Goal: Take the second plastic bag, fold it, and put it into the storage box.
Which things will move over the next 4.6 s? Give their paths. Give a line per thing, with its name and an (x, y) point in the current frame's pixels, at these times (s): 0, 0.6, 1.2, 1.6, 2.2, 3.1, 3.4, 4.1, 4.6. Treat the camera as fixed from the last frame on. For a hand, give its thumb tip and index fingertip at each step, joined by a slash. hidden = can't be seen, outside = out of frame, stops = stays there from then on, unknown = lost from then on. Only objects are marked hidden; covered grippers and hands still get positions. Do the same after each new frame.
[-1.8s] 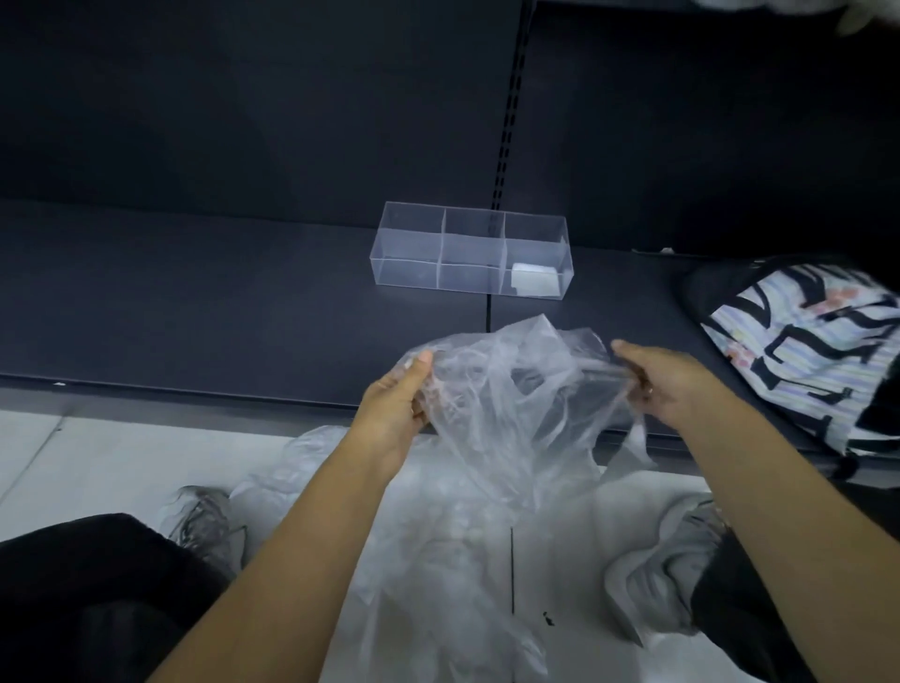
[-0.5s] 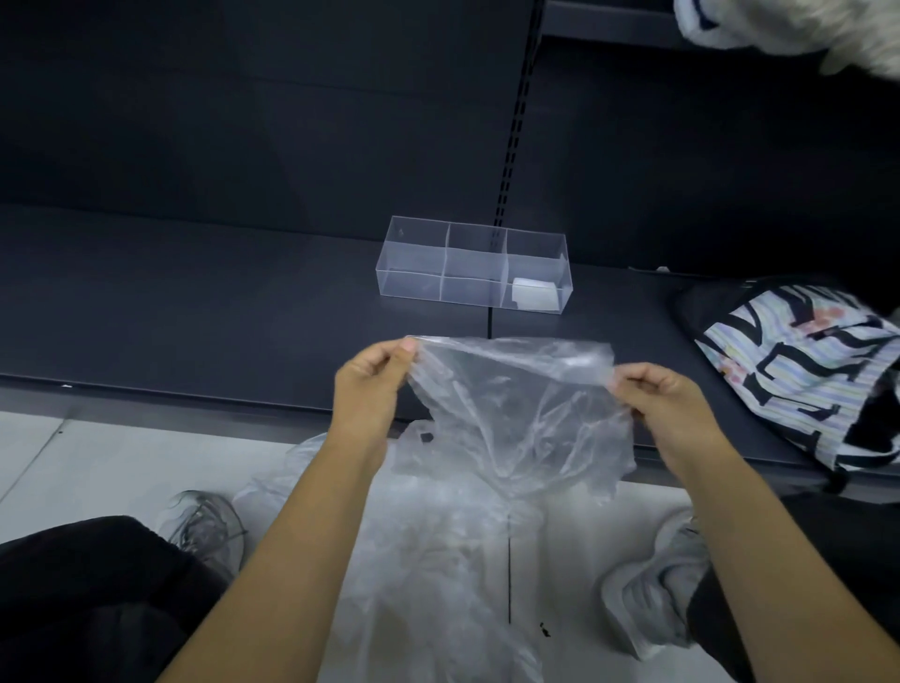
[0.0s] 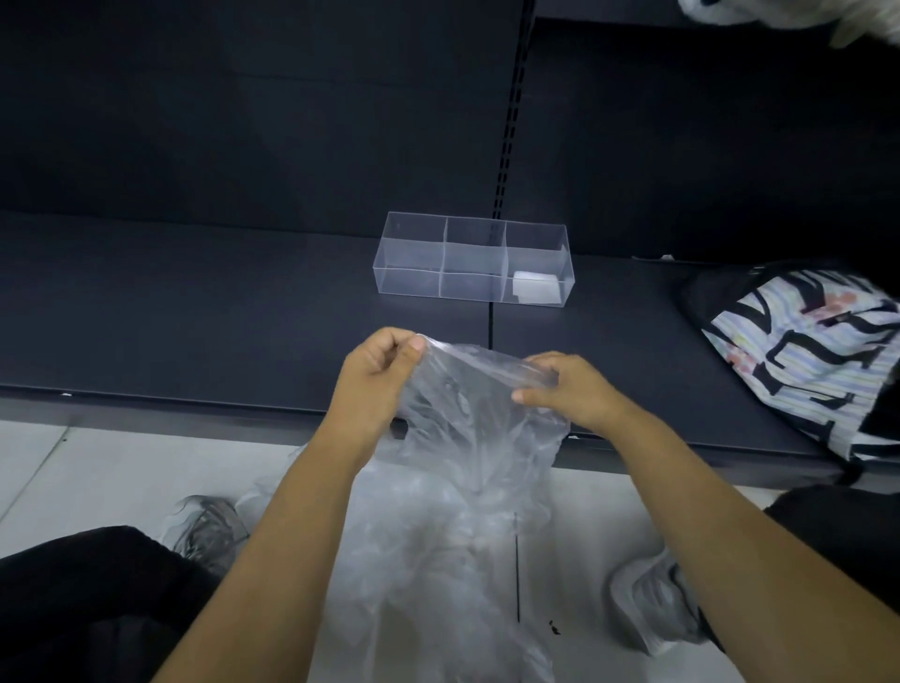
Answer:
clear plastic bag: (481, 420) (513, 420) (506, 424) (469, 394) (449, 391) (473, 370) (478, 367) (478, 374) (488, 375)
left hand: (417, 336)/(425, 352) (433, 328)/(433, 324) (472, 318)/(477, 314) (403, 296)/(413, 303) (392, 332)/(387, 329) (389, 367)/(387, 384) (392, 406)/(391, 420) (399, 435)/(399, 439) (422, 344)/(416, 330)
right hand: (509, 396)/(515, 375) (547, 319)/(564, 362) (521, 338)/(512, 350) (568, 360)/(573, 365) (545, 357)/(566, 343) (586, 335)/(587, 343) (500, 442)/(493, 473) (627, 419)/(620, 430) (587, 320)/(589, 330)

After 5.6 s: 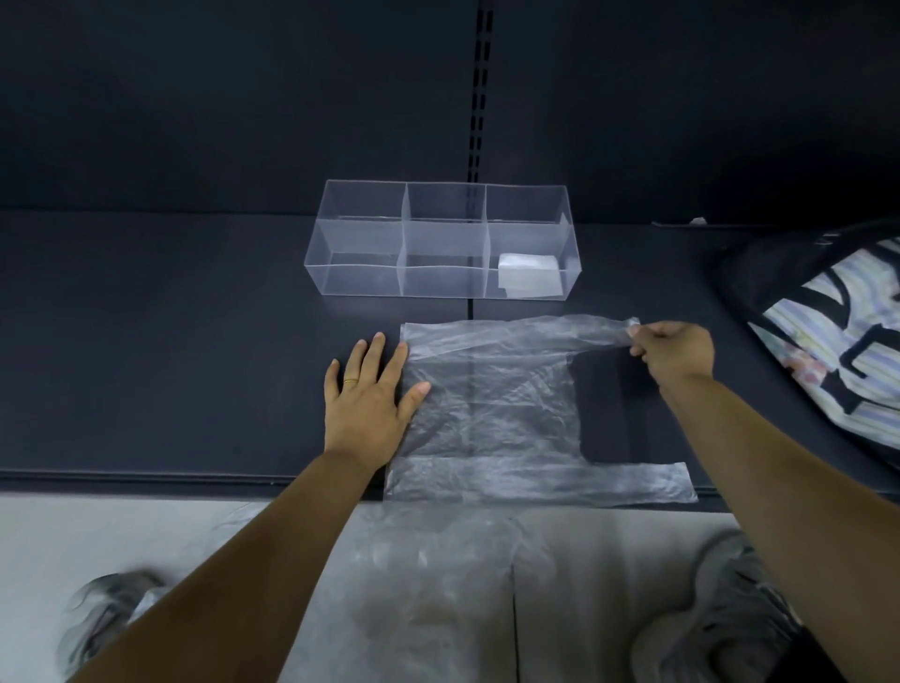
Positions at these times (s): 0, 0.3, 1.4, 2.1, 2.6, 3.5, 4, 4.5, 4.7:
clear plastic bag: (492, 408) (495, 409) (491, 410) (493, 407) (477, 410) (435, 394) (447, 393) (425, 394) (440, 395)
left hand: (421, 382)/(401, 338) (423, 385)/(400, 339) (438, 413)/(407, 361) (443, 382)/(419, 336) (397, 521)/(418, 471) (343, 370)/(337, 386) (354, 378)/(354, 352) (396, 416)/(373, 359) (374, 421)/(348, 358)
right hand: (632, 323)/(631, 348) (653, 325)/(646, 346) (645, 395)/(688, 362) (639, 365)/(671, 326) (569, 517)/(571, 466) (589, 349)/(588, 361) (588, 340)/(602, 333) (432, 396)/(451, 347) (516, 381)/(549, 335)

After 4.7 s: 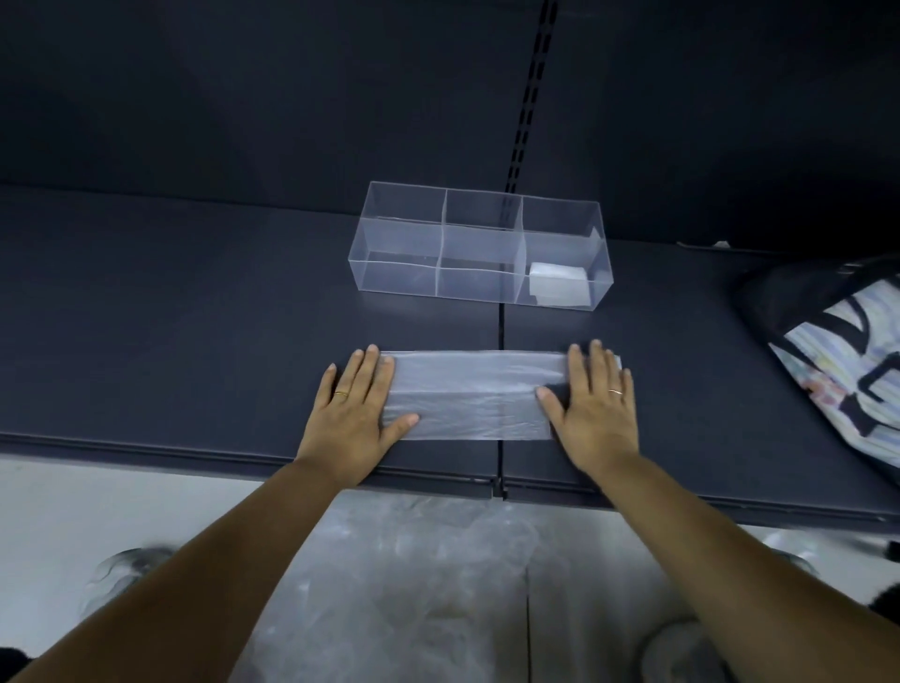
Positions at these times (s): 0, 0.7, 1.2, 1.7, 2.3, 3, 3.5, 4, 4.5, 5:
clear plastic bag: (471, 393) (479, 394) (480, 399) (489, 391) (489, 390) (497, 390) (508, 420) (500, 422) (489, 422) (477, 418)
left hand: (411, 412)/(384, 351) (487, 441)/(485, 397) (456, 432)/(475, 415) (388, 385)/(383, 394) (436, 409)/(416, 362) (441, 417)/(419, 368) (480, 437)/(463, 369) (547, 410)/(576, 409) (461, 377)/(477, 380) (490, 453)/(504, 474)
right hand: (545, 384)/(578, 343) (551, 434)/(551, 443) (544, 428)/(534, 417) (560, 384)/(549, 394) (520, 385)/(518, 355) (605, 377)/(606, 361) (618, 451)/(622, 438) (616, 344)/(576, 372) (539, 445)/(536, 436) (531, 442)/(534, 432)

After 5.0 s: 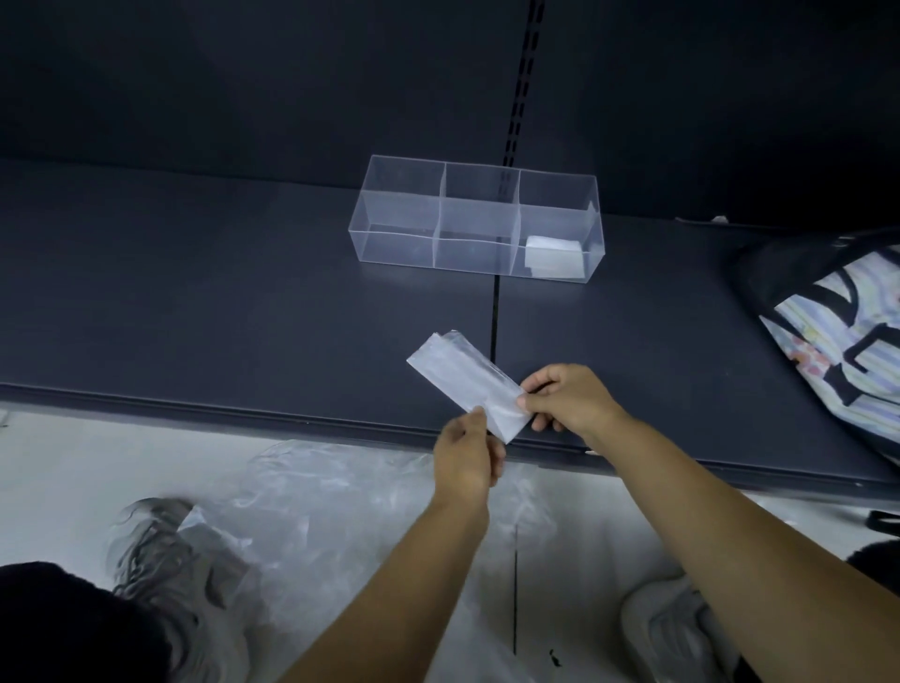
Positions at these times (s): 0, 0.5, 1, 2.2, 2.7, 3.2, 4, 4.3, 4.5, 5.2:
clear plastic bag: (468, 382) (463, 380) (469, 387) (456, 367) (455, 366) (450, 367) (454, 393) (487, 348) (513, 292) (559, 250)
left hand: (479, 413)/(491, 432) (497, 413)/(500, 396) (498, 419)/(451, 367) (433, 345)/(436, 359) (462, 387)/(439, 335) (469, 388)/(418, 335) (466, 376)/(409, 349) (487, 343)/(485, 346) (471, 310)/(471, 316) (460, 370)/(429, 341)
right hand: (520, 406)/(523, 396) (517, 407)/(518, 398) (520, 405)/(520, 394) (470, 370)/(474, 369) (459, 372)/(473, 372) (470, 372)/(484, 377) (465, 387)/(472, 361) (503, 348)/(504, 332) (531, 287)/(539, 281) (578, 225)/(578, 228)

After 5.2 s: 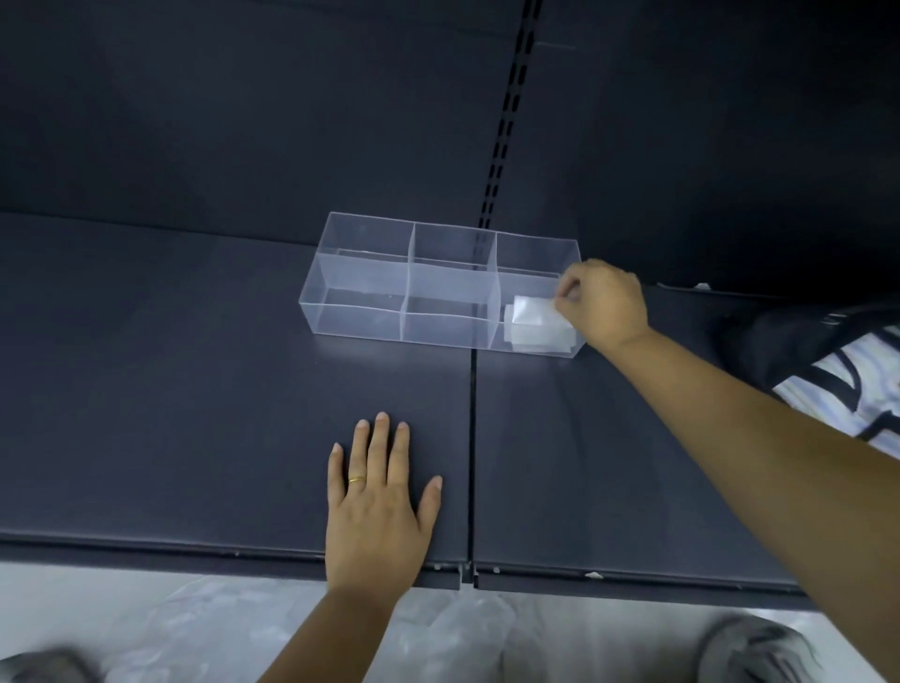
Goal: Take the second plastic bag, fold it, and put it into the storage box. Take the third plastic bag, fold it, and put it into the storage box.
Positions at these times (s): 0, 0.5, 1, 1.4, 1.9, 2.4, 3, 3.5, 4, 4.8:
clear plastic bag: hidden hidden outside outside outside outside outside (404, 589) (364, 545) (369, 545)
left hand: (434, 475)/(396, 431) (432, 477)/(397, 422) (413, 606)/(399, 550) outside outside (283, 651)/outside (481, 594)/(450, 674) (334, 456)/(345, 478) (305, 428)/(305, 454) (298, 431)/(292, 458)
right hand: (563, 296)/(564, 299) (470, 475)/(473, 496) outside outside outside (734, 616)/(727, 641) (615, 578)/(638, 596) (487, 556)/(511, 503) (464, 524)/(465, 476) (508, 434)/(511, 452)

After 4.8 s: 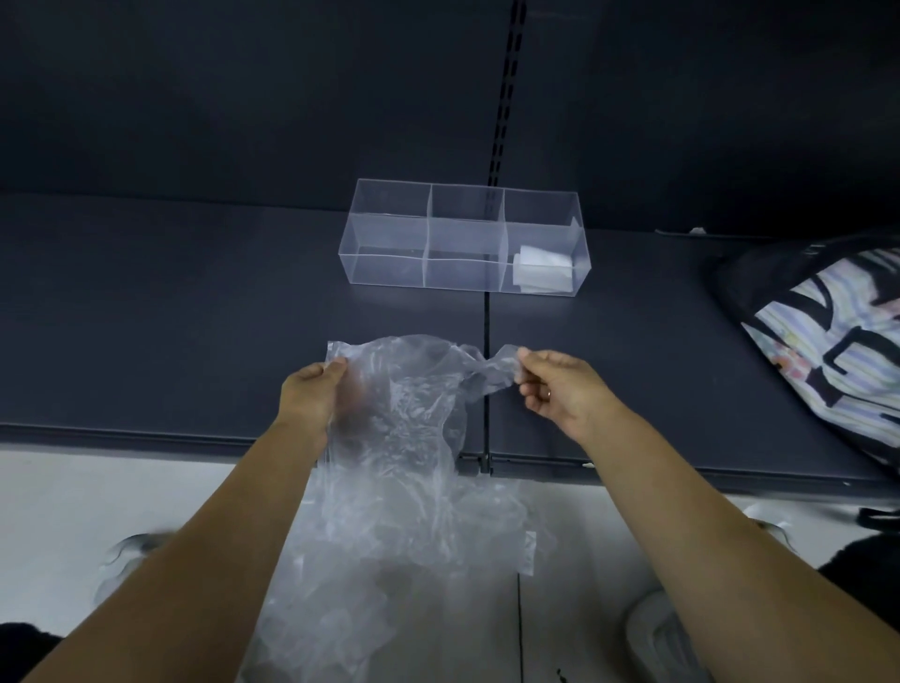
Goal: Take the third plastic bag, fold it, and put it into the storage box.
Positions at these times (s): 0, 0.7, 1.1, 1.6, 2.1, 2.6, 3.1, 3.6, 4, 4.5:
clear plastic bag: (405, 439) (431, 395) (432, 402) (457, 390) (465, 386) (467, 393) (441, 396) (433, 372) stops
left hand: (344, 356)/(341, 374) (348, 334)/(351, 345) (365, 452)/(364, 481) (366, 450)/(374, 476) (415, 420)/(394, 369) (439, 448)/(412, 389) (396, 475)/(409, 460) (351, 358)/(347, 362) (349, 341)/(340, 346) (406, 388)/(389, 343)
right hand: (515, 353)/(517, 365) (612, 313)/(607, 334) (584, 447)/(580, 474) (635, 427)/(636, 443) (407, 420)/(413, 374) (628, 396)/(658, 368) (484, 473)/(486, 462) (577, 360)/(582, 369) (564, 328)/(569, 341) (403, 367)/(396, 333)

